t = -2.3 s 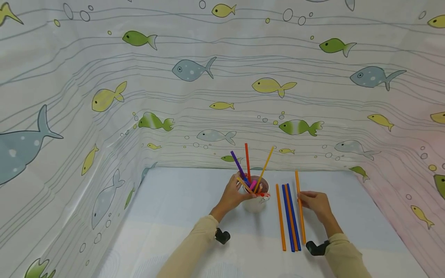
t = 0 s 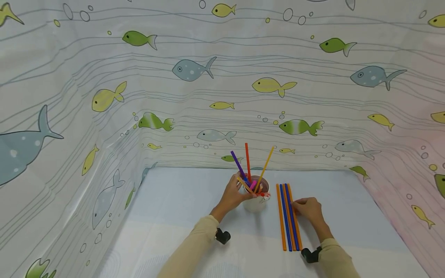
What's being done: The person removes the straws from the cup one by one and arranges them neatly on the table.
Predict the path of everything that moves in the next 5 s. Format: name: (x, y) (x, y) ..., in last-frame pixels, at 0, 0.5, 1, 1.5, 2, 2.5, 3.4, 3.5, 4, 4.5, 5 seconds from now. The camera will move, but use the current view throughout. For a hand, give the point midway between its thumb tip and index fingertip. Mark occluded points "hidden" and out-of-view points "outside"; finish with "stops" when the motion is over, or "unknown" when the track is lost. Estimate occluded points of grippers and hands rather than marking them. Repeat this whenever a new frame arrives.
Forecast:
blue straw: (248, 182) (248, 182) (248, 182) (248, 182) (248, 182) (246, 180) (250, 177) (252, 178) (259, 173) (273, 162) (291, 157)
right hand: (292, 206) (288, 192) (269, 180) (253, 181) (248, 184) (246, 185) (248, 181) (249, 180) (256, 172) (270, 164) (289, 159)

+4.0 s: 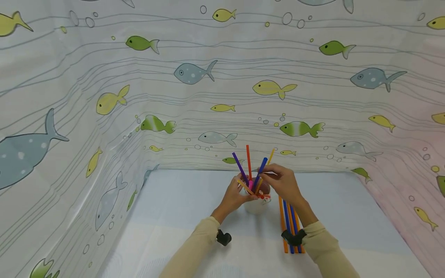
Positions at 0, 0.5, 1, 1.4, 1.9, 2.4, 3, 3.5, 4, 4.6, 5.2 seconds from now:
blue straw: (259, 175) (273, 164) (292, 159) (300, 163) (301, 175) (305, 190) (304, 206) (304, 211) (302, 214) stops
right hand: (257, 174) (271, 165) (289, 161) (298, 161) (301, 166) (301, 176) (300, 192) (299, 198) (297, 201) (295, 205) (296, 206)

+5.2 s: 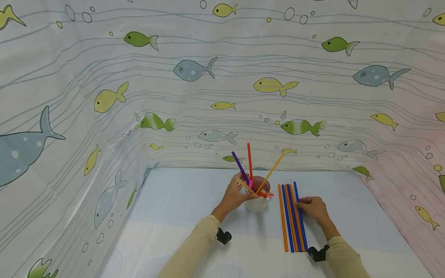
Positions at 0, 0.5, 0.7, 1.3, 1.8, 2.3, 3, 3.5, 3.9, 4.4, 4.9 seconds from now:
pink straw: (251, 184) (251, 184) (251, 184) (251, 184) (251, 184) (251, 184) (250, 184) (250, 184) (250, 180) (255, 175) (265, 169)
right hand: (296, 205) (296, 204) (297, 203) (284, 185) (264, 180) (251, 183) (247, 187) (246, 189) (246, 185) (250, 178) (263, 167)

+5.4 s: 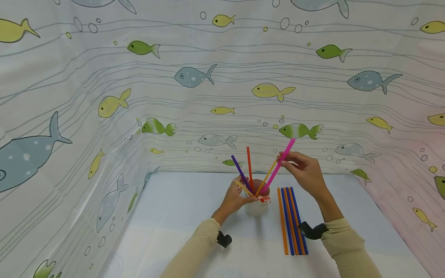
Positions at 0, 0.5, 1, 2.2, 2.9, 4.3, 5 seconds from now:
pink straw: (278, 167) (290, 172) (293, 184) (303, 206) (302, 215) (301, 219) (301, 220)
right hand: (278, 161) (288, 162) (290, 169) (298, 186) (297, 198) (297, 204) (295, 194)

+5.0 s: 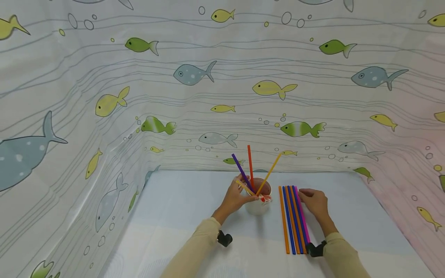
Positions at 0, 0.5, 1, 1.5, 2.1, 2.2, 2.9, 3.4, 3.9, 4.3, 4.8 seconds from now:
red straw: (251, 166) (251, 166) (251, 166) (251, 166) (251, 166) (251, 166) (251, 166) (252, 166) (256, 163) (263, 159) (276, 148)
right hand: (296, 193) (280, 178) (267, 169) (260, 168) (249, 170) (248, 170) (247, 171) (247, 171) (252, 165) (260, 154) (274, 143)

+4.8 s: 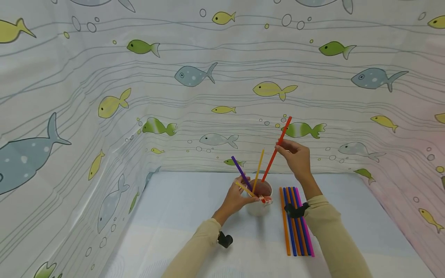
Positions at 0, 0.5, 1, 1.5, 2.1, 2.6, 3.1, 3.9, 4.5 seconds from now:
red straw: (277, 149) (290, 150) (298, 164) (305, 182) (309, 197) (309, 208) (308, 214) (307, 218) (307, 219)
right hand: (274, 144) (288, 144) (296, 156) (303, 171) (305, 184) (305, 195) (303, 201) (303, 206) (303, 207)

